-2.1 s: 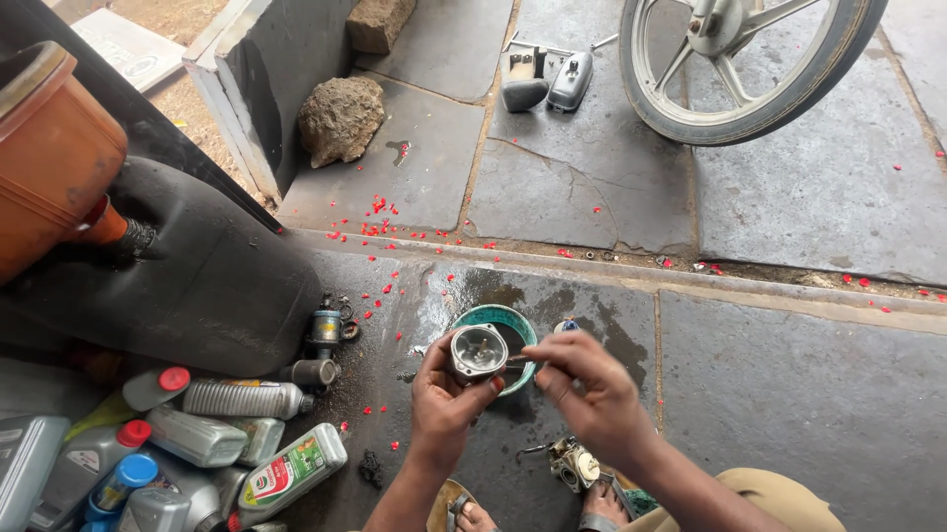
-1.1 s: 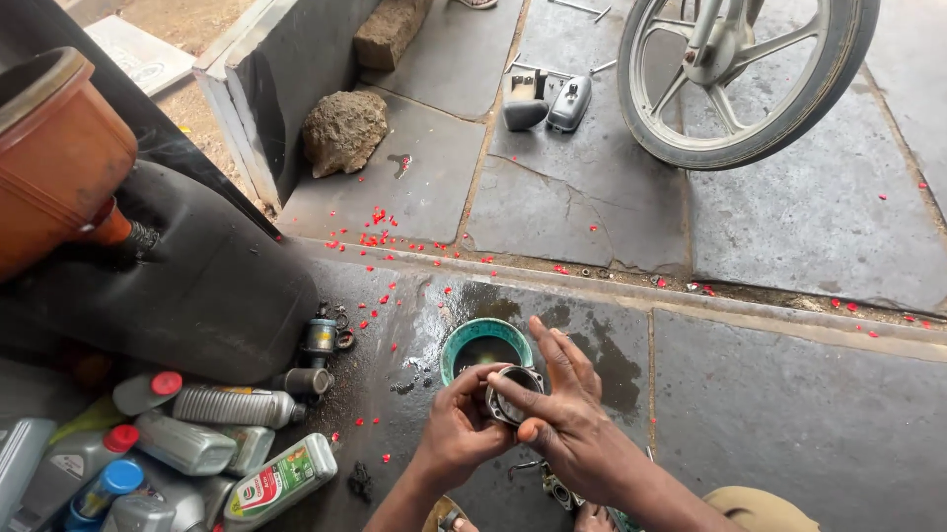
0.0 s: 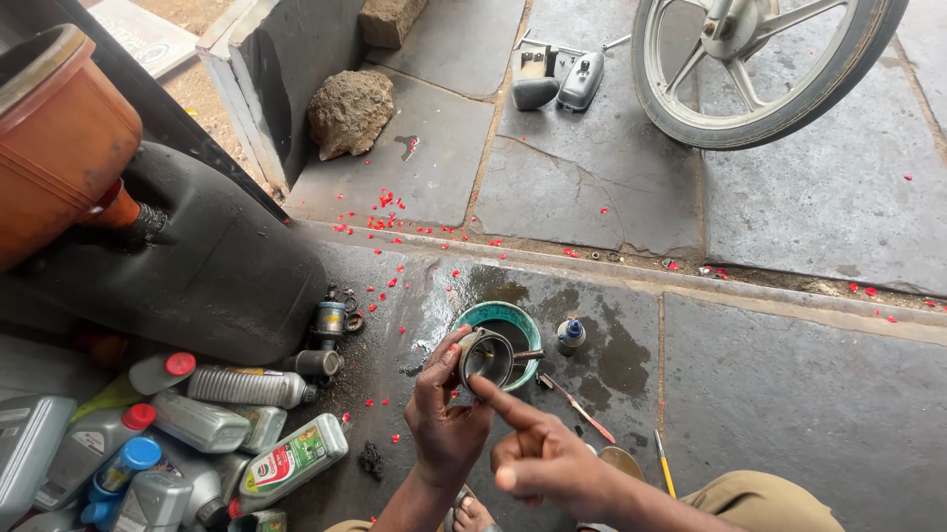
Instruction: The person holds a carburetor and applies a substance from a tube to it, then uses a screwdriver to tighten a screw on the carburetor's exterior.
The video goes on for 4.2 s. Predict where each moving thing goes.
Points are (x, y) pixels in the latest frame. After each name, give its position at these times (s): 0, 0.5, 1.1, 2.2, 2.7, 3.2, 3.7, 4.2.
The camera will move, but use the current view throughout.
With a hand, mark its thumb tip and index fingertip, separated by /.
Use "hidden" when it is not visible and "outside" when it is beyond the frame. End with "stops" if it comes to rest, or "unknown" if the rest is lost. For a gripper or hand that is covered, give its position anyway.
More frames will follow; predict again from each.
metal carburetor float bowl: (487, 361) (484, 359) (503, 371) (492, 357) (498, 353) (495, 364) (515, 376) (496, 366)
left hand: (492, 375)/(456, 353) (502, 378)/(456, 344) (521, 393)/(481, 351) (508, 381)/(473, 340) (514, 380)/(483, 340) (516, 393)/(482, 345) (533, 409)/(502, 351) (519, 393)/(480, 346)
right hand: (506, 475)/(474, 388) (493, 469)/(482, 381) (529, 427)/(523, 342) (522, 451)/(496, 390) (507, 450)/(498, 377) (549, 415)/(531, 347) (556, 396)/(522, 343) (573, 360)/(567, 341)

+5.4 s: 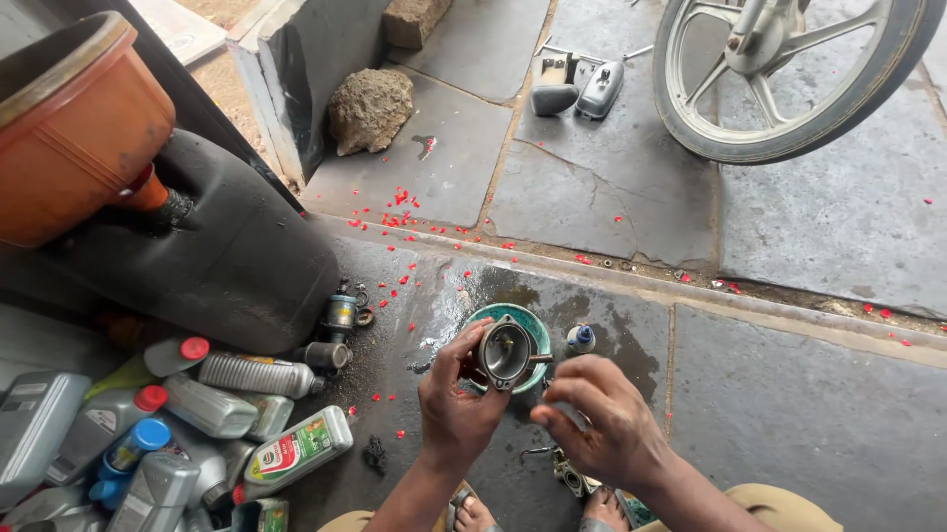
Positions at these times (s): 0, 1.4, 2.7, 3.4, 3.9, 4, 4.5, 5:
metal carburetor float bowl: (505, 352) (522, 361) (529, 374) (537, 379) (519, 359) (516, 358) (515, 360) (521, 365)
left hand: (516, 373)/(482, 332) (522, 371)/(499, 352) (545, 409)/(517, 350) (545, 408)/(527, 352) (530, 390)/(502, 341) (530, 389)/(500, 339) (527, 382)/(491, 342) (530, 385)/(495, 349)
right hand: (535, 413)/(543, 382) (602, 409)/(523, 359) (591, 383)/(544, 339) (535, 458)/(517, 364) (529, 476)/(515, 399) (530, 472)/(515, 390) (523, 448)/(529, 396) (523, 441)/(531, 407)

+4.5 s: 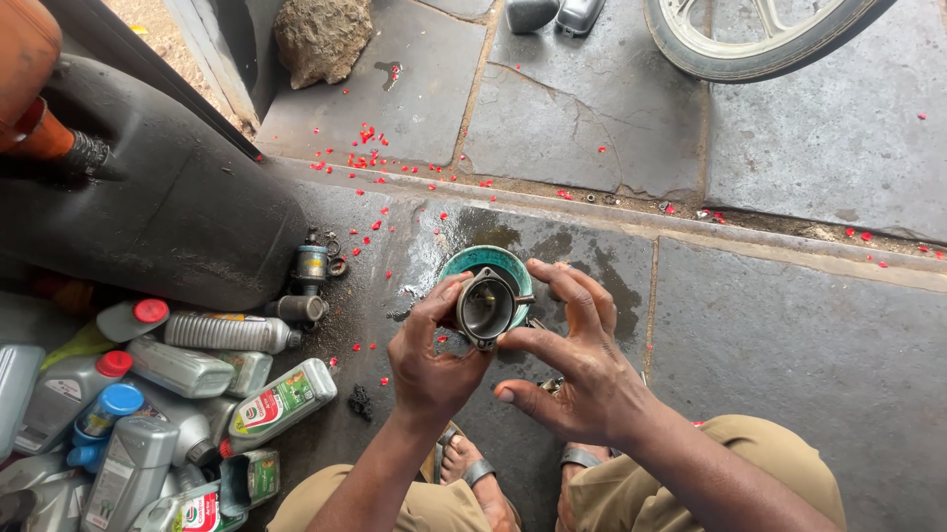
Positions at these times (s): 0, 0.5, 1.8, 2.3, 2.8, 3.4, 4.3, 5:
metal carburetor float bowl: (487, 307) (493, 313) (506, 326) (494, 313) (466, 285) (481, 270) (655, 215) (747, 178)
left hand: (502, 330)/(459, 290) (504, 333)/(464, 297) (523, 351)/(484, 299) (511, 364)/(489, 290) (487, 332)/(460, 271) (494, 306)/(478, 256) (672, 261)/(636, 176) (566, 362)/(548, 391)
right hand: (497, 400)/(503, 345) (498, 392)/(505, 356) (539, 366)/(517, 288) (543, 327)/(524, 308) (592, 291)/(583, 273) (629, 396)/(622, 377) (717, 181)/(638, 207) (819, 169)/(732, 165)

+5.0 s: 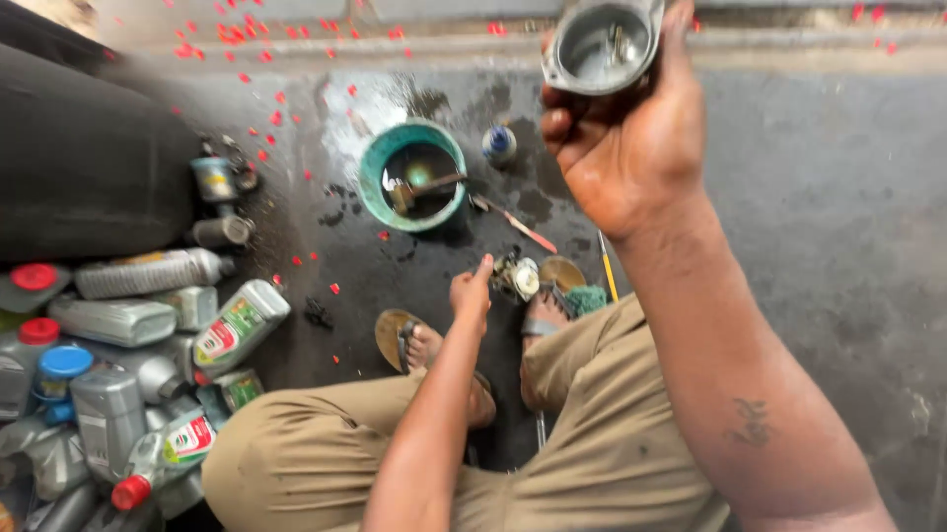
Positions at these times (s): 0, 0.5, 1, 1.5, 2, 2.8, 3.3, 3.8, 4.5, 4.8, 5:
metal carburetor float bowl: (604, 44) (599, 41) (582, 38) (391, 231) (325, 296) (324, 302) (369, 312) (379, 305) (372, 307) (360, 321) (344, 315)
carburetor body with white float: (516, 276) (515, 285) (421, 190) (352, 267) (352, 262) (340, 267) (368, 272) (383, 265) (377, 267) (367, 273) (352, 268)
left hand: (491, 254)/(480, 284) (507, 264)/(506, 275) (374, 190)/(403, 172) (284, 282)/(321, 262) (281, 275)/(313, 252) (242, 283)/(329, 254) (276, 279)/(355, 252) (315, 273)/(377, 267) (269, 287)/(331, 237) (252, 329)/(315, 244) (252, 326)/(307, 248)
right hand: (686, 18)/(583, 30) outside/(583, 6) (672, 5)/(591, 9) (401, 270)/(390, 185) (364, 318)/(299, 267) (353, 338)/(274, 273) (397, 234)/(385, 220) (398, 251)/(384, 233) (395, 253)/(388, 238) (382, 267)/(375, 231) (359, 308)/(357, 228)

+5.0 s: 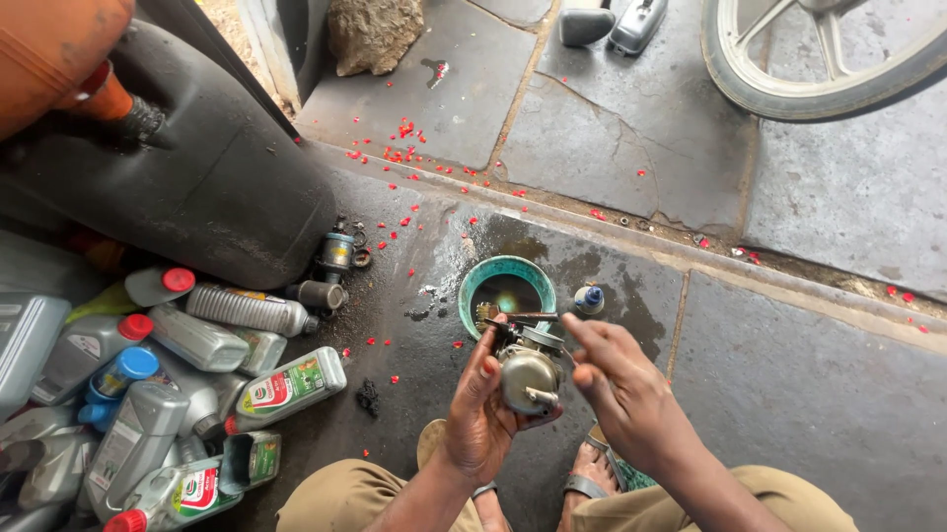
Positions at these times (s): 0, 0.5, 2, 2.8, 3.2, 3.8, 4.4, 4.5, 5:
metal carburetor float bowl: (530, 380) (529, 384) (518, 371) (530, 387) (530, 392) (533, 387) (529, 390) (531, 397) (485, 352)
carburetor body with white float: (524, 349) (513, 353) (497, 345) (510, 355) (511, 359) (514, 357) (510, 360) (512, 364) (469, 353)
left hand: (484, 358)/(500, 320) (545, 414)/(499, 316) (523, 394)/(482, 304) (535, 414)/(496, 316) (536, 416)/(495, 314) (537, 413)/(493, 315) (532, 413)/(486, 316) (534, 422)/(487, 317) (479, 360)/(443, 316)
right hand: (568, 374)/(567, 317) (540, 438)/(551, 356) (574, 388)/(566, 352) (542, 428)/(549, 359) (543, 431)/(543, 364) (542, 432)/(543, 360) (552, 444)/(563, 354) (574, 420)/(577, 349) (627, 329)/(633, 297)

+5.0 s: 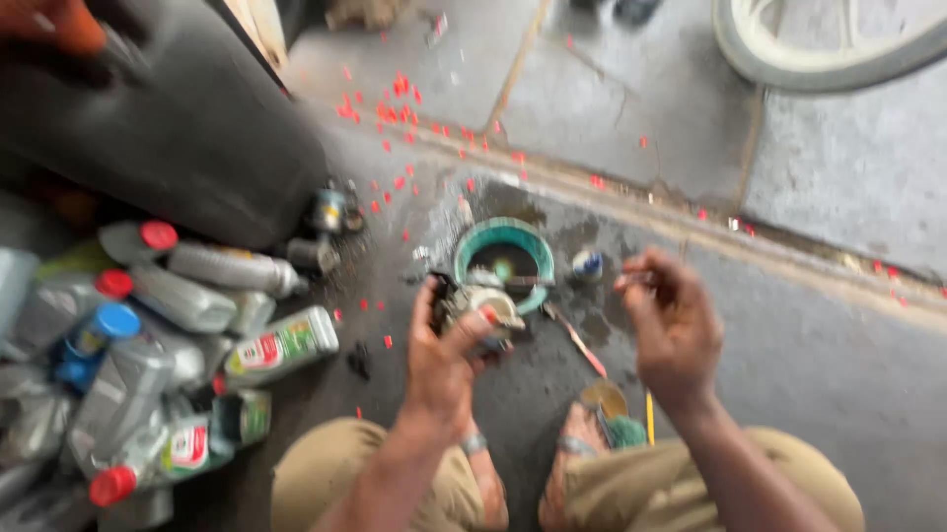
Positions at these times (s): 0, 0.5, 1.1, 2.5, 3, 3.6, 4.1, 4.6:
metal carburetor float bowl: (488, 310) (487, 308) (478, 347) (531, 364) (544, 337) (529, 318) stops
carburetor body with white float: (472, 312) (480, 298) (479, 325) (512, 345) (532, 317) (512, 296) stops
small metal screw: hidden hidden hidden (654, 244) (591, 337) (555, 353) (549, 349) (552, 346)
left hand: (483, 318)/(445, 274) (471, 298)/(451, 275) (459, 340)/(444, 307) (529, 378)/(484, 299) (544, 345)/(506, 284) (531, 325)/(483, 266) (520, 322)/(476, 284) (525, 325)/(469, 288)
right hand: (638, 289)/(647, 256) (559, 319)/(562, 315) (556, 291)/(560, 284) (660, 245)/(654, 233) (607, 337)/(592, 324) (567, 350)/(559, 347) (562, 361)/(559, 351) (553, 363)/(558, 344)

